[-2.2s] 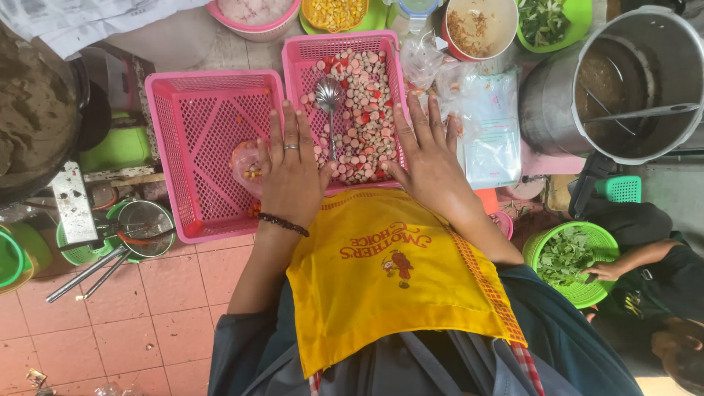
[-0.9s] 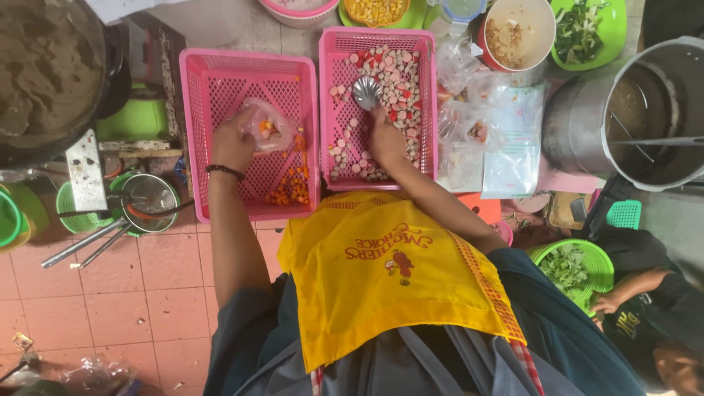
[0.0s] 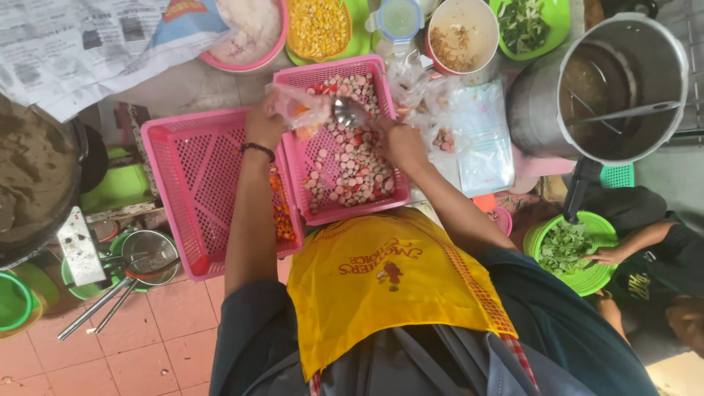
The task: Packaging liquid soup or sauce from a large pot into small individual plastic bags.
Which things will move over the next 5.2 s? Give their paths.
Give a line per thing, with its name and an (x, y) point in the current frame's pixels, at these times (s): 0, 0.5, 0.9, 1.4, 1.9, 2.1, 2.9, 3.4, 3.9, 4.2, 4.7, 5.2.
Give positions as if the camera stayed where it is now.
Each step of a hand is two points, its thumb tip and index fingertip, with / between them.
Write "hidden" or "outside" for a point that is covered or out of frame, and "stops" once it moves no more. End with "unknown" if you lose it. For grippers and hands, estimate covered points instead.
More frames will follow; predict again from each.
small clear plastic bag with diced carrots: (300, 109) (337, 104) (357, 119) (362, 122) (350, 123) (340, 127) (334, 140) (333, 200) (367, 231) (444, 214) (522, 176) (544, 172)
metal serving spoon: (354, 114) (479, 46) (461, 54) (447, 67) (452, 71) (454, 72) (456, 53) stops
long-handled metal ladle: (625, 113) (625, 113) (625, 113) (625, 113) (625, 113) (625, 113) (616, 128) (595, 129) (587, 129) (618, 130) (636, 110) (638, 111)
left hand: (276, 117)/(278, 90) (319, 115)/(321, 85) (345, 125)/(345, 101) (346, 133)/(344, 103) (335, 138)/(333, 105) (320, 138)/(317, 110) (319, 159)/(317, 135) (319, 213)/(313, 191) (350, 241)/(350, 217) (416, 227)/(422, 195) (489, 187)/(506, 157) (516, 175)/(535, 151)
right hand: (382, 147)/(376, 122) (498, 60)/(492, 54) (479, 73)/(475, 64) (478, 100)/(472, 89) (432, 137)/(420, 123) (476, 102)/(474, 86) (630, 133)/(629, 120) (611, 112)/(601, 115) (603, 109)/(584, 119) (651, 119)/(629, 122) (666, 116)/(643, 123) (672, 121)/(648, 127)

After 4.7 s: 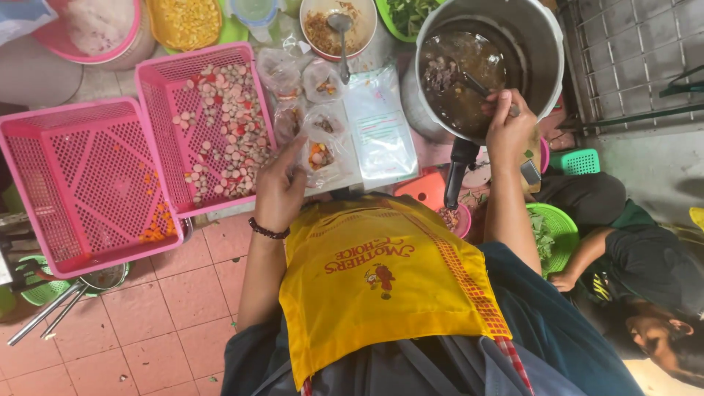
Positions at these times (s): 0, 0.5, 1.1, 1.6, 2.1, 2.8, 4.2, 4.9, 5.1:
small clear plastic bag with diced carrots: (321, 155) (366, 154) (380, 118) (371, 124) (370, 129) (371, 126) (356, 125) (301, 161) (308, 160)
long-handled metal ladle: (475, 85) (481, 86) (471, 92) (476, 95) (475, 99) (477, 124) (460, 125) (471, 131) (471, 131)
left hand: (296, 169)/(302, 136) (346, 157)/(357, 130) (375, 122)/(377, 103) (358, 125)/(366, 98) (353, 132)/(369, 113) (355, 125)/(365, 99) (332, 134)/(333, 112) (294, 161)/(284, 141) (299, 153)/(291, 127)
right hand: (506, 90)/(493, 99) (516, 95)/(501, 104) (484, 93)/(474, 104) (513, 96)/(493, 107) (509, 102)/(491, 113) (508, 136)/(492, 145) (460, 129)/(468, 130) (323, 131)/(335, 86) (323, 133)/(321, 87)

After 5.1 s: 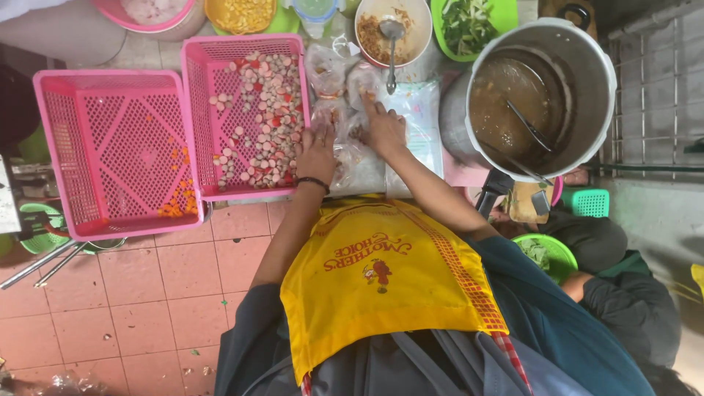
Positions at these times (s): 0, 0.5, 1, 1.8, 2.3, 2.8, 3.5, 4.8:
bunch of filled clear plastic bags: (344, 101) (346, 114) (342, 114) (352, 125) (348, 124) (359, 114) (254, 192) outside
left hand: (334, 154)/(330, 127) (329, 139)/(328, 133) (327, 163)/(325, 151) (336, 158)/(331, 142) (334, 180)/(337, 155) (305, 253)/(299, 248) (284, 338)/(283, 334) (214, 375)/(218, 370)
right hand: (361, 138)/(368, 93) (368, 106)/(366, 96) (356, 103)/(339, 88) (342, 173)/(342, 125) (349, 144)/(338, 126) (373, 120)/(368, 101) (253, 208)/(238, 200) outside

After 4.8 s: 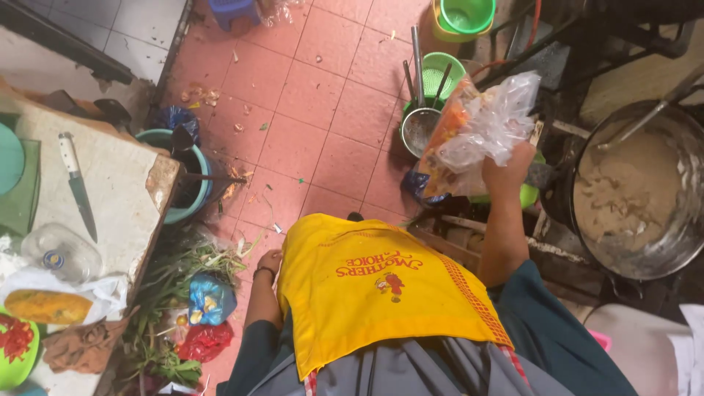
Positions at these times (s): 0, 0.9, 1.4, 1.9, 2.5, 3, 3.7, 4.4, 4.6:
bunch of filled clear plastic bags: (475, 134) outside outside outside outside hidden hidden hidden hidden
left hand: (284, 251)/(283, 247) (234, 42)/(233, 41) outside outside outside outside (379, 80)/(377, 88) (375, 206)/(372, 204) (393, 256)/(392, 257)
right hand: (489, 135)/(488, 132) outside outside unknown

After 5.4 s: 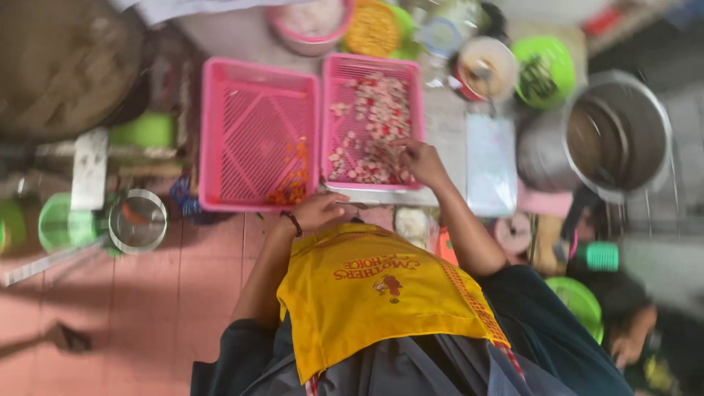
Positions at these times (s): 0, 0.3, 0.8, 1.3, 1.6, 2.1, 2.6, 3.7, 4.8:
left hand: (340, 215)/(348, 205) (254, 243)/(226, 224) (107, 343)/(36, 353) outside outside outside outside outside outside
right hand: (402, 157)/(392, 147) (274, 196)/(255, 169) (110, 295)/(60, 270) outside outside outside outside outside outside

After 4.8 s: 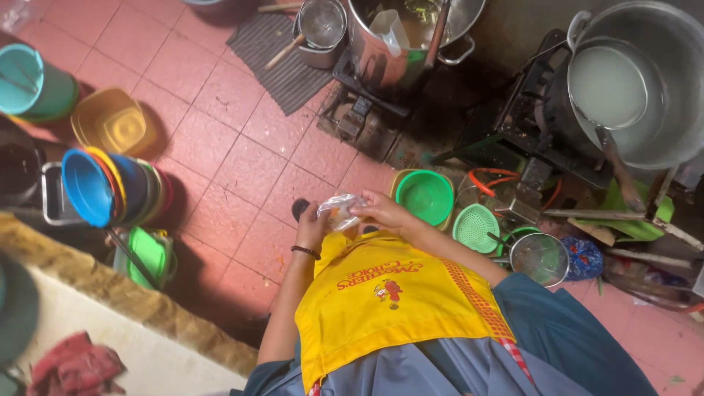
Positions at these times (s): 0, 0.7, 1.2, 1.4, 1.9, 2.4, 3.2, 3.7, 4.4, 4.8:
small clear plastic bag of soup ingredients: (340, 212) (259, 70) outside outside outside outside outside outside outside outside
clear plastic measuring cup: (388, 31) outside outside outside outside (391, 5) outside outside outside outside
left hand: (330, 209)/(330, 210) (242, 58)/(252, 66) outside outside outside outside outside outside outside outside
right hand: (353, 208)/(351, 201) (381, 38)/(396, 23) (398, 10)/(407, 10) (405, 9)/(413, 7) (390, 6)/outside (391, 43)/(394, 52) (389, 4)/(397, 1) outside outside outside

